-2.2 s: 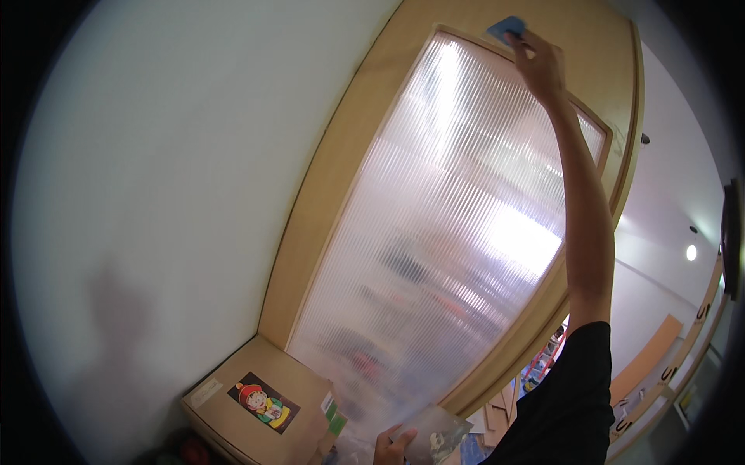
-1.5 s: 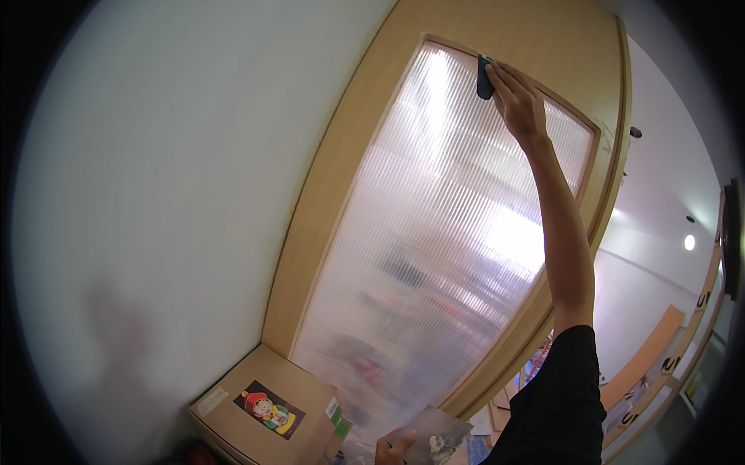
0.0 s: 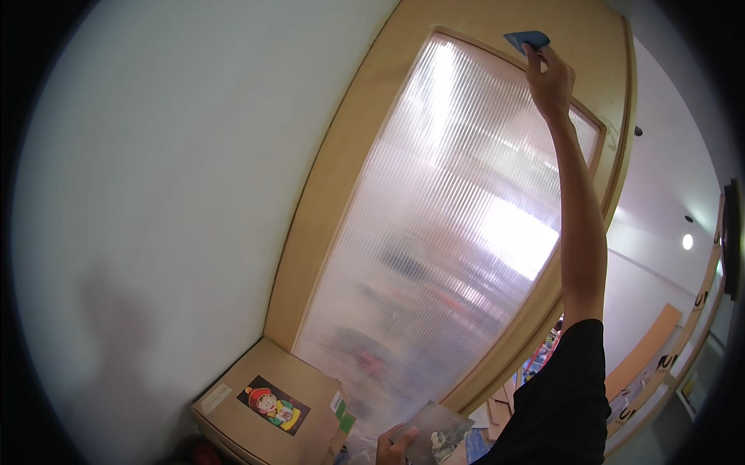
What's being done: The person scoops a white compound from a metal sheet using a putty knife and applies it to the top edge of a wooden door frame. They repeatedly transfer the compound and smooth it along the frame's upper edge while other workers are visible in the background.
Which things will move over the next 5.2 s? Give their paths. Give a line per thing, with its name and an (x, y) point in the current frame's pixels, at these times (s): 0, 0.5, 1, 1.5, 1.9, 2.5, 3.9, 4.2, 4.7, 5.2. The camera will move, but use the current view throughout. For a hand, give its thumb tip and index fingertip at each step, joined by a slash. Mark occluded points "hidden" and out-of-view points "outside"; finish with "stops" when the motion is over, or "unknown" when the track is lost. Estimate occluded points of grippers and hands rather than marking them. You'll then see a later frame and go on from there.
blue putty knife: (527, 41) (510, 78) (507, 74) (526, 58) (515, 71) (502, 73) (523, 84) (520, 83) (557, 75) (530, 53)
right hand: (531, 50)/(529, 44) (523, 88)/(516, 67) (520, 86)/(513, 64) (531, 60)/(529, 53) (524, 81)/(519, 64) (513, 84)/(506, 66) (533, 94)/(528, 74) (530, 92)/(527, 72) (559, 84)/(558, 75) (535, 63)/(537, 61)

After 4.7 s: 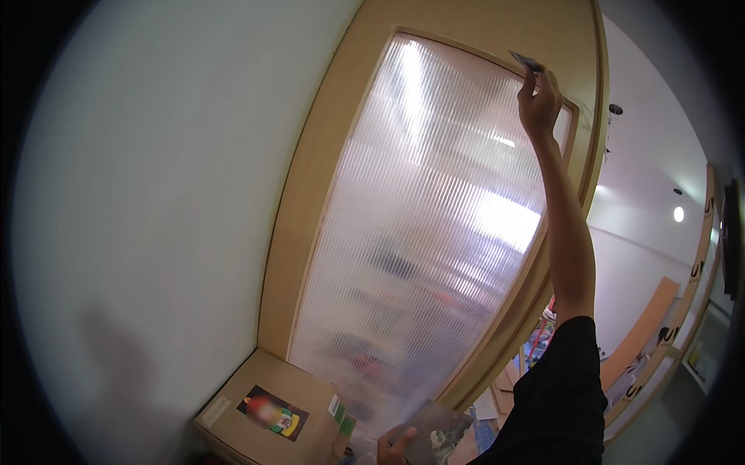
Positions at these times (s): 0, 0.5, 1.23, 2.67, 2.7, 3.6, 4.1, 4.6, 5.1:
blue putty knife: (527, 62) (498, 42) (485, 79) outside outside outside (543, 455) hidden hidden
metal sheet with putty: (434, 434) (443, 434) (443, 432) (449, 458) outside outside outside outside outside
left hand: (409, 432)/(413, 436) (418, 430)/(424, 430) (419, 429)/(425, 429) outside/(423, 459) outside outside outside outside outside
right hand: (529, 70)/(528, 61) (503, 51)/(505, 50) (496, 87)/(494, 77) (493, 427)/(487, 448) (493, 450)/outside outside outside outside outside

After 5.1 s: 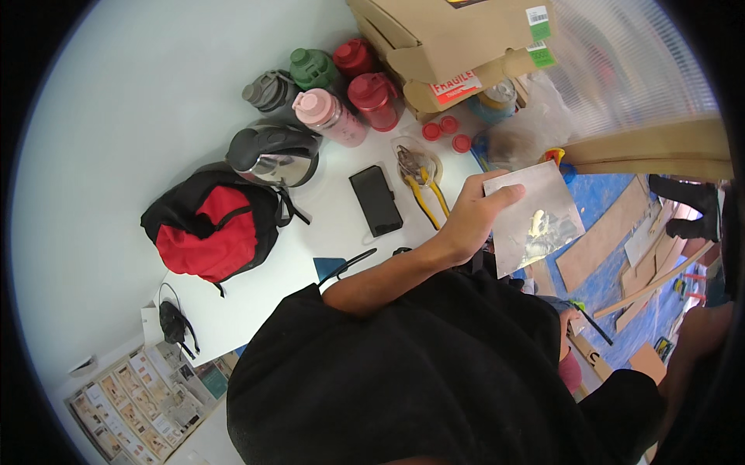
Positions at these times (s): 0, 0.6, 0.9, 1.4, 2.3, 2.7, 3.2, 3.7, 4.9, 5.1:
blue putty knife: hidden hidden hidden hidden (658, 289) (628, 302) (638, 306) (614, 279) (625, 297) (619, 297)
metal sheet with putty: (533, 216) (568, 230) (589, 246) (612, 268) (610, 242) (622, 268) (603, 268) (615, 252) (592, 257) (586, 244)
left hand: (519, 185)/(530, 190) (563, 201)/(566, 202) (588, 223)/(588, 221) (616, 248)/(613, 244) (608, 229)/(609, 217) (618, 249)/(622, 241) (603, 250)/(604, 240) (606, 248)/(607, 230) (590, 235)/(590, 233) (579, 223)/(580, 222)
right hand: (583, 305)/(593, 303) (597, 316)/(614, 321) (613, 324)/(631, 335) (653, 339)/(668, 353) (656, 294)/(659, 282) (622, 305)/(637, 299) (636, 302)/(646, 307) (623, 287)/(619, 273) (630, 292)/(633, 293) (628, 286)/(631, 282)

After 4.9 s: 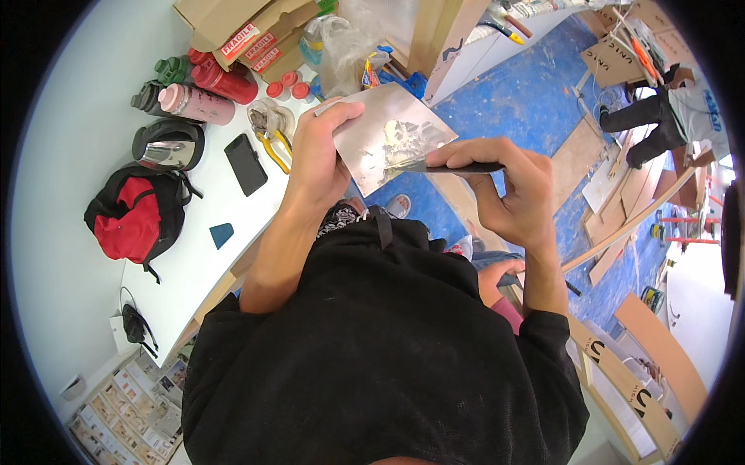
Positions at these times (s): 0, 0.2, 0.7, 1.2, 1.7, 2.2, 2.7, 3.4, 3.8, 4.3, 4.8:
blue putty knife: (448, 169) (444, 174) (435, 189) (450, 173) (422, 184) (434, 178) (396, 187) (420, 161) (420, 142) (403, 166) (388, 171)
metal sheet with putty: (388, 136) (396, 131) (394, 132) (391, 141) (384, 132) (376, 136) (360, 120) (344, 112) (357, 110) (333, 105) (328, 114)
left hand: (356, 106)/(370, 107) (361, 106)/(375, 107) (354, 101)/(370, 102) (367, 107)/(382, 106) (349, 103)/(364, 100) (346, 102)/(361, 98) (324, 89)/(343, 88) (309, 84)/(324, 81) (313, 85)/(336, 80) (287, 76)/(308, 68) (284, 83)/(305, 73)
right hand: (467, 164)/(454, 154) (463, 157)/(455, 145) (462, 208)/(449, 188) (480, 167)/(460, 162) (440, 202)/(443, 182) (452, 169)/(439, 164) (422, 204)/(424, 191) (437, 150)/(435, 136) (438, 157)/(435, 138) (418, 174)/(422, 157) (405, 183)/(400, 167)

